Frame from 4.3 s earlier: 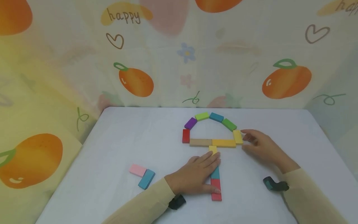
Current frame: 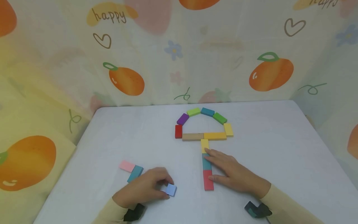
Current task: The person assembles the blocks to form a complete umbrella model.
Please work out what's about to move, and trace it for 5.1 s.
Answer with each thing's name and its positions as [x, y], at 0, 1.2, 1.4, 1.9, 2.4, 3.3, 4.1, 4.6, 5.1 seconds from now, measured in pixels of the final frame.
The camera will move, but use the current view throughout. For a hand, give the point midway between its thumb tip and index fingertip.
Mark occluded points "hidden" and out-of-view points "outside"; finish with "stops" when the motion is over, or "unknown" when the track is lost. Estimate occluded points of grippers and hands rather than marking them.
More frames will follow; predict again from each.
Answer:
teal rectangular block: [135, 173] [135, 173] [135, 175] [146, 170] [179, 189] [202, 203] [205, 200] stops
small light blue square block: [171, 190] [170, 173] stops
left hand: [169, 191] [142, 173] [138, 175] [149, 171] [181, 189] [197, 202] [198, 200] [203, 210] [202, 209]

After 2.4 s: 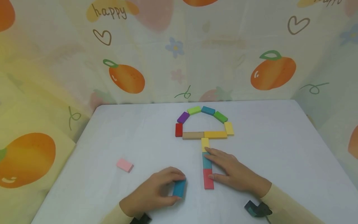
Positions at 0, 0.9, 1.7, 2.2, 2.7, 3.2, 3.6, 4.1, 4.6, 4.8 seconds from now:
teal rectangular block: [180, 189] [202, 203] [205, 200] [206, 200] [206, 199] stops
left hand: [181, 188] [197, 201] [198, 199] [203, 209] [202, 208] [201, 208] [200, 208] [200, 207] [200, 206] [199, 203]

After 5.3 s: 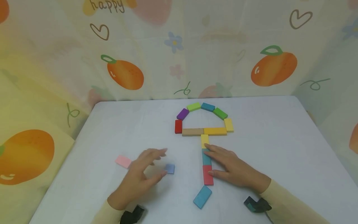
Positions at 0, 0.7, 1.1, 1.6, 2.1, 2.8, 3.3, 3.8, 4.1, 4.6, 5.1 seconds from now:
pink rectangular block: [124, 162] [125, 162] [125, 162] [127, 159] [136, 159] [171, 186] [179, 193] [183, 195] stops
left hand: [164, 160] [124, 157] [125, 157] [126, 156] [136, 159] [170, 185] [181, 194] [185, 197] [187, 199] [188, 198] [177, 175]

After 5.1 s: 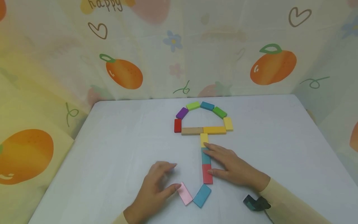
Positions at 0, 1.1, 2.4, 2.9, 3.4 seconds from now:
small light blue square block: hidden [170, 168] [182, 171] [182, 174] [182, 175]
left hand: [176, 174] [166, 168] [179, 168] [179, 171] [179, 172]

